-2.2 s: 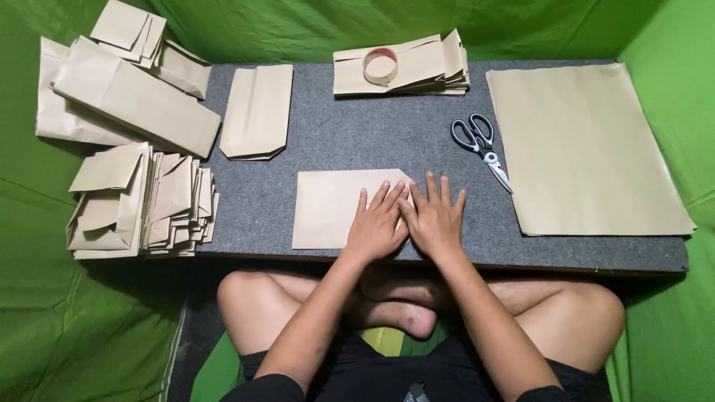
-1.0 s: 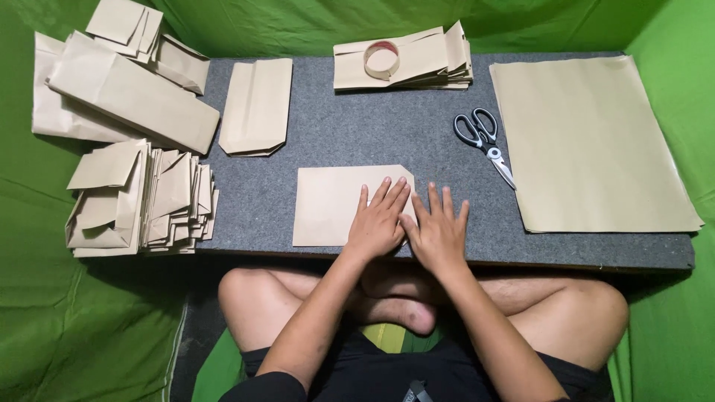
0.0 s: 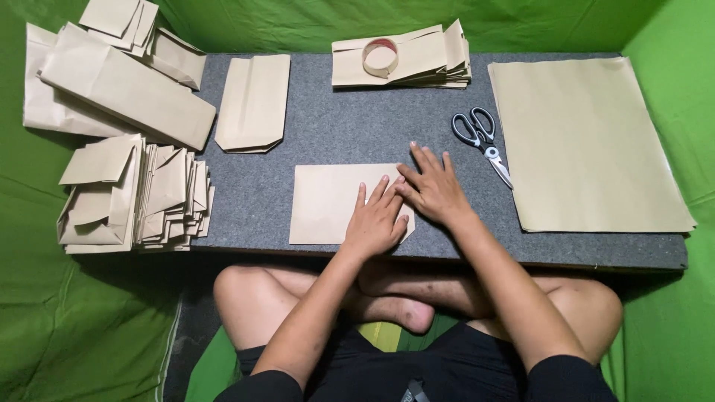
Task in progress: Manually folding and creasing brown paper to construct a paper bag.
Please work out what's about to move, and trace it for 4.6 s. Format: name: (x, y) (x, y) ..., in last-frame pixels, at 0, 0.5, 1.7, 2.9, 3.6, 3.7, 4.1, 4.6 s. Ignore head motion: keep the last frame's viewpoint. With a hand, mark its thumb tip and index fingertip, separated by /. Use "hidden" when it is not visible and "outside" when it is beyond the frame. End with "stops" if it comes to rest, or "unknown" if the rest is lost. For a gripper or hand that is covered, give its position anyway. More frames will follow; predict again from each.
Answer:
right hand: (396, 187)/(401, 169) (402, 185)/(404, 169) (401, 267)/(406, 246) (561, 281)/(580, 287) (541, 273)/(562, 284) (548, 273)/(563, 282) (547, 272)/(560, 278) (422, 245)/(434, 216)

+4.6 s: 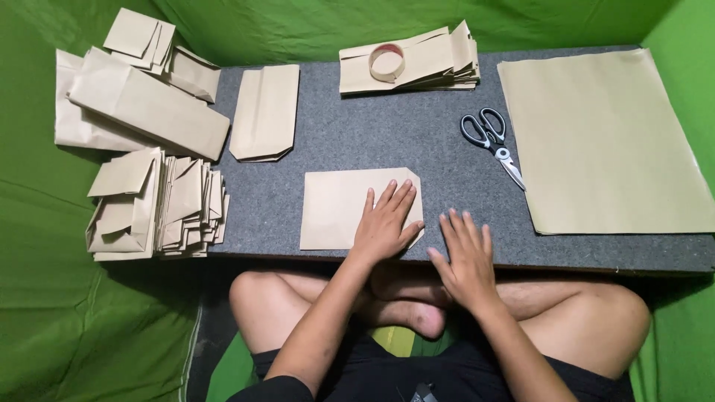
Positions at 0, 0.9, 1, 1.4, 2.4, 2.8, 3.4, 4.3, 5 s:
brown paper bag with taped bottom: (362, 209) (362, 209) (362, 209) (363, 210) (362, 211) (363, 211) (362, 213) (365, 208) (391, 189)
left hand: (420, 225)/(412, 191) (421, 222)/(408, 180) (422, 221)/(407, 179) (415, 219)/(407, 184) (413, 219)/(410, 191) (422, 213)/(414, 190) (419, 214)/(413, 191) (422, 227)/(422, 203) (407, 249)/(406, 246)
right hand: (430, 249)/(442, 220) (405, 180)/(409, 170) (405, 180)/(410, 173) (410, 180)/(411, 173) (413, 259)/(423, 237) (413, 256)/(426, 228) (403, 272)/(421, 243) (429, 260)/(427, 243) (426, 250)/(427, 238)

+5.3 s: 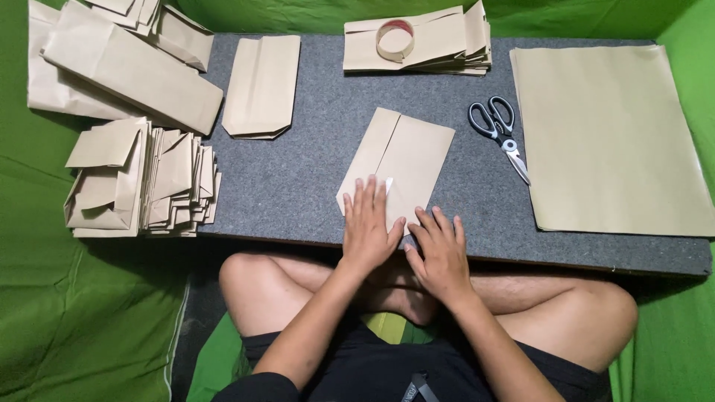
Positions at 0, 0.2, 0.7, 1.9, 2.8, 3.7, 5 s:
brown paper bag with taped bottom: (397, 174) (397, 174) (397, 173) (394, 173) (421, 182) (427, 198) (395, 164)
left hand: (402, 219)/(383, 186) (405, 218)/(382, 185) (397, 221)/(381, 182) (402, 220)/(379, 184) (386, 216)/(366, 178) (384, 208)/(377, 165) (388, 204)/(371, 206)
right hand: (405, 247)/(411, 226) (409, 245)/(413, 220) (389, 196)/(395, 182) (411, 241)/(413, 225) (398, 224)/(417, 200) (383, 183)/(384, 159) (426, 178)/(431, 164)

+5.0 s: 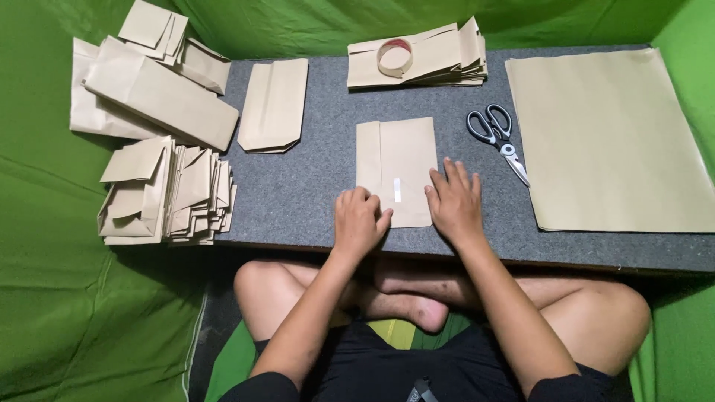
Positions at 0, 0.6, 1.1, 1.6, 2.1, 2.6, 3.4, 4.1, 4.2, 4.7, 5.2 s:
left hand: (391, 213)/(374, 215) (392, 205)/(401, 176) stops
right hand: (427, 187)/(432, 174) (405, 210)/(409, 180) (408, 208)/(414, 185) (422, 205)/(429, 203) (402, 202)/(406, 179) (404, 202)/(409, 183) (403, 200)/(413, 186) (410, 199)/(416, 188) (415, 197)/(422, 196) (423, 194)/(431, 196) (422, 192)/(433, 200)

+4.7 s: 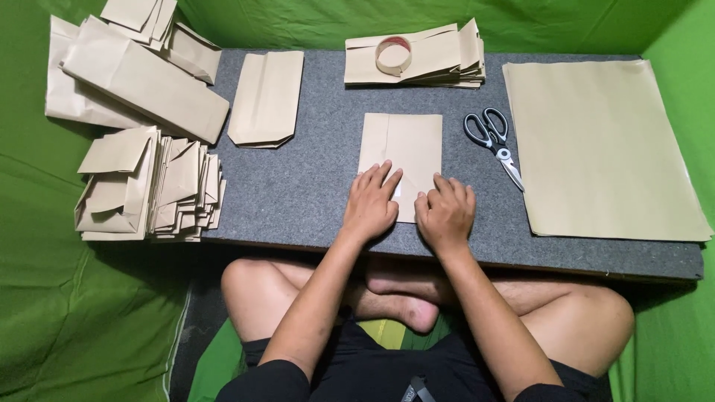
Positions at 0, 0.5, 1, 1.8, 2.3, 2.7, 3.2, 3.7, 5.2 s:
left hand: (389, 203)/(400, 173) (389, 204)/(399, 172) (390, 204)/(400, 174) (389, 204)/(400, 174) (389, 204)/(399, 173) (389, 205)/(399, 174) (389, 205)/(388, 176) (390, 201)/(391, 178) (389, 202)/(387, 186)
right hand: (421, 194)/(429, 196) (420, 191)/(430, 200) (407, 196)/(415, 188) (418, 193)/(429, 202) (424, 193)/(431, 201) (410, 198)/(419, 195) (410, 201)/(419, 186) (414, 193)/(422, 184) (412, 198)/(417, 188)

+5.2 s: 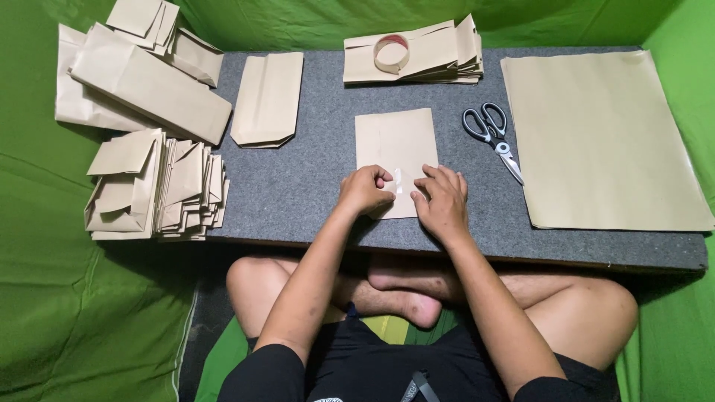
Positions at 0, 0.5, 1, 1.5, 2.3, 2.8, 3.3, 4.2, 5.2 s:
brown paper bag with taped bottom: (397, 164) (398, 165) (398, 166) (396, 167) (397, 168) (398, 169) (399, 168) (398, 167) (410, 172)
left hand: (389, 199)/(388, 184) (391, 200)/(388, 179) (391, 200)/(383, 184) (395, 200)/(383, 185) (383, 194)/(388, 189) (388, 201)/(388, 190) (383, 199)/(389, 196) (384, 196)/(385, 178) (391, 235)/(380, 213)
right hand: (412, 196)/(416, 185) (414, 195)/(415, 181) (415, 196)/(415, 183) (414, 196)/(416, 182) (412, 199)/(417, 192) (408, 203)/(416, 187) (410, 203)/(410, 193) (409, 200)/(412, 181) (398, 210)/(399, 205)

